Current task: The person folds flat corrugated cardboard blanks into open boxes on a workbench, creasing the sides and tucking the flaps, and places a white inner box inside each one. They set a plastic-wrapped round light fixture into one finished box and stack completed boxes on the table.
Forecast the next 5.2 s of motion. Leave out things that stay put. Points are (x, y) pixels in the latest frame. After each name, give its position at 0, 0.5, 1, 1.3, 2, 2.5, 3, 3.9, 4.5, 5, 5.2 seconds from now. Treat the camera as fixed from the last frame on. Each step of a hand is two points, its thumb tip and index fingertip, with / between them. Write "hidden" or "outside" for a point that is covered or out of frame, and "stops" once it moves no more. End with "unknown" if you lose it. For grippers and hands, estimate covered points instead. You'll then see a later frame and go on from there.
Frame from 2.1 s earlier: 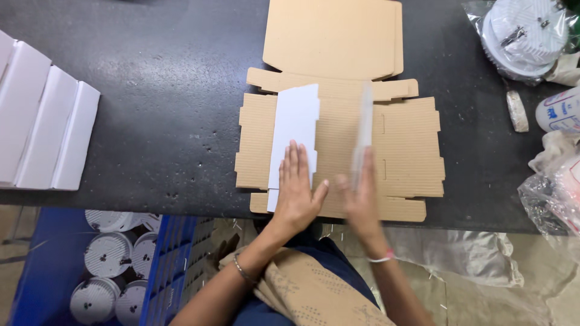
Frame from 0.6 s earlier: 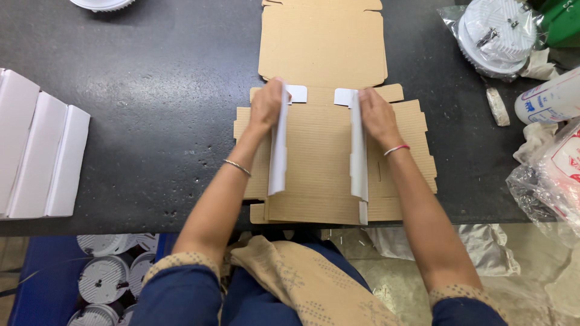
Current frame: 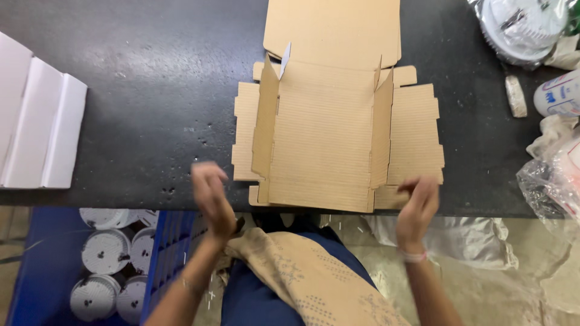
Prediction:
white and brown cardboard box blank: (326, 127) (328, 126) (331, 116) (338, 110) (342, 119) (350, 126) (348, 127) (378, 107) (372, 108) (343, 104) (347, 106)
left hand: (222, 173)/(227, 175) (285, 194)/(289, 172) (296, 192)/(290, 159) (237, 66)/(256, 62) (275, 68)/(279, 72) (298, 106)/(279, 76) (294, 107)/(281, 85) (330, 151)/(335, 139) (319, 142)/(320, 136) (304, 164)/(315, 147) (290, 134)/(296, 135)
right hand: (421, 178)/(402, 185) (327, 221)/(328, 203) (342, 201)/(329, 187) (352, 181)/(341, 174) (343, 189)/(329, 175) (329, 196)/(309, 186) (325, 197)/(326, 188) (352, 177)/(359, 165) (340, 172)/(344, 167) (416, 139)/(410, 122) (400, 161)/(398, 148)

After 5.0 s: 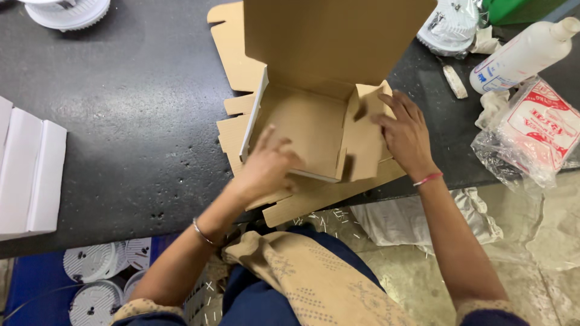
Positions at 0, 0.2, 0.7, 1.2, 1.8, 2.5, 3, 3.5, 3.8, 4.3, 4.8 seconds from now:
white and brown cardboard box blank: (313, 113) (317, 114) (318, 108) (318, 107) (315, 106) (312, 101) (277, 112) (273, 113) (275, 114) (294, 113) (289, 103)
plastic-wrapped round light fixture: (450, 23) (450, 23) (450, 23) (450, 23) (450, 23) (450, 23) (450, 23) (437, 14) (411, 34) (356, 119) (287, 120)
left hand: (287, 172)/(294, 156) (269, 147)/(274, 147) (331, 187)/(309, 158) (324, 172)/(314, 170) (311, 142)/(307, 124) (324, 151)/(308, 153) (323, 179)/(313, 142) (293, 177)/(306, 164) (298, 174)/(308, 165) (278, 146)/(280, 128) (227, 114)/(214, 98)
right hand: (381, 130)/(372, 116) (372, 153)/(367, 141) (389, 151)/(367, 138) (396, 148)/(356, 140) (363, 129)/(342, 104) (334, 146)/(337, 139) (349, 107)/(350, 83) (404, 38)/(424, 11) (391, 62)/(401, 44) (382, 152)/(377, 115) (299, 155)/(295, 128)

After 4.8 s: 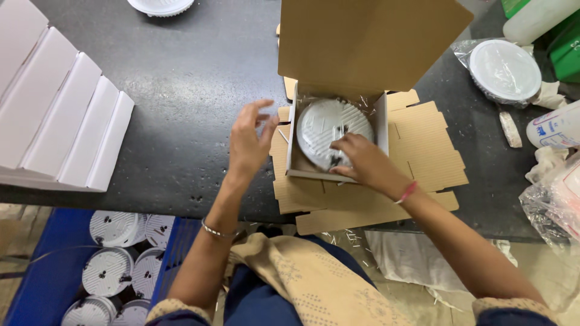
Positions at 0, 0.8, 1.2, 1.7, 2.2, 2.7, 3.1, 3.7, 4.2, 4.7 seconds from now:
white and brown cardboard box blank: (337, 118) (338, 125) (334, 143) (335, 133) (359, 83) (362, 73) (362, 73) (362, 78) (362, 87) (360, 81)
left hand: (278, 117)/(270, 100) (314, 63)/(304, 25) (286, 162)/(291, 145) (294, 178)/(298, 141) (316, 57)/(301, 39) (314, 11)/(310, 15) (319, 10)/(312, 13) (316, 33)/(302, 36) (303, 72)/(302, 64) (306, 74)/(297, 73)
right hand: (336, 169)/(337, 143) (406, 87)/(416, 66) (392, 168)/(384, 151) (380, 189)/(382, 153) (430, 81)/(445, 56) (445, 44)/(444, 48) (444, 52)/(444, 44) (441, 72)/(447, 57) (430, 102)/(438, 86) (415, 100)/(427, 92)

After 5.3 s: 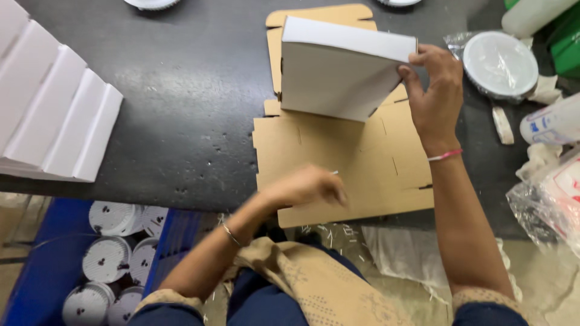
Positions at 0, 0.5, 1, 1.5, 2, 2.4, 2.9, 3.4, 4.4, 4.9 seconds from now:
white and brown cardboard box blank: (340, 67) (336, 69) (333, 83) (312, 140) (60, 9) outside outside outside hidden hidden
white and brown cardboard box blank: (340, 145) (340, 145) (340, 145) (340, 145) (340, 145) (340, 145) (340, 145) (340, 145) (341, 137) (356, 135)
left hand: (326, 187)/(339, 182) (376, 173)/(368, 140) (340, 214)/(342, 171) (251, 161)/(255, 147) outside outside outside outside (277, 186)/(261, 165) (261, 153)/(251, 141)
right hand: (403, 70)/(414, 63) (396, 66)/(407, 59) (426, 86)/(416, 85) (361, 151)/(349, 148) outside outside outside outside (432, 135)/(443, 137) (426, 184)/(443, 174)

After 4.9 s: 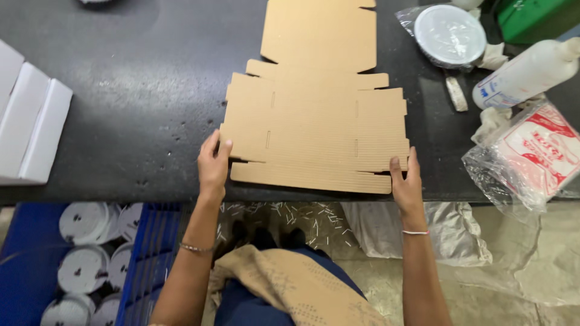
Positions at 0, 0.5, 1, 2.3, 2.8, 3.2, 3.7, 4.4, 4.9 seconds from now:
white and brown cardboard box blank: (315, 113) (320, 111) (327, 115) (317, 119) (315, 121) (316, 119) (315, 113) (322, 109) (323, 118)
left hand: (229, 143)/(219, 132) (226, 137)/(228, 123) (309, 163)/(298, 132) (301, 93)/(298, 86) (268, 41)/(282, 73) (212, 152)/(215, 149) (274, 172)/(276, 152) (257, 49)/(275, 54) (264, 60)/(285, 76)
right hand: (394, 159)/(410, 148) (407, 154)/(408, 148) (330, 160)/(354, 139) (340, 102)/(350, 97) (383, 66)/(362, 89) (416, 175)/(399, 173) (306, 204)/(312, 182) (336, 172)/(326, 166) (332, 173)/(326, 168)

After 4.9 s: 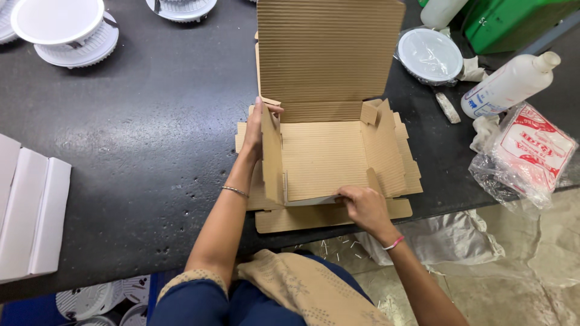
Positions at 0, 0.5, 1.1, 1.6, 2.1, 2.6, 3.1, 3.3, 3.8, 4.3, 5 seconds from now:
white and brown cardboard box blank: (326, 145) (333, 149) (333, 149) (334, 149) (349, 136) (358, 146) (343, 156) (340, 153) (344, 136) (340, 136) (336, 130)
left hand: (260, 98)/(282, 109) (282, 125)/(274, 113) (286, 128)/(277, 116) (287, 134)/(273, 116) (307, 184)/(301, 172) (326, 184)/(329, 170) (278, 131)/(293, 109) (299, 162)/(301, 138) (321, 178)/(317, 165) (328, 194)/(323, 186) (320, 167)/(321, 155)
right hand: (345, 198)/(338, 194) (324, 206)/(305, 193) (322, 206)/(305, 187) (316, 213)/(318, 197) (338, 201)/(334, 183) (344, 194)/(353, 190) (330, 189)/(329, 174) (404, 177)/(386, 160) (404, 190)/(395, 180) (389, 179)/(377, 171) (370, 164)/(355, 149)

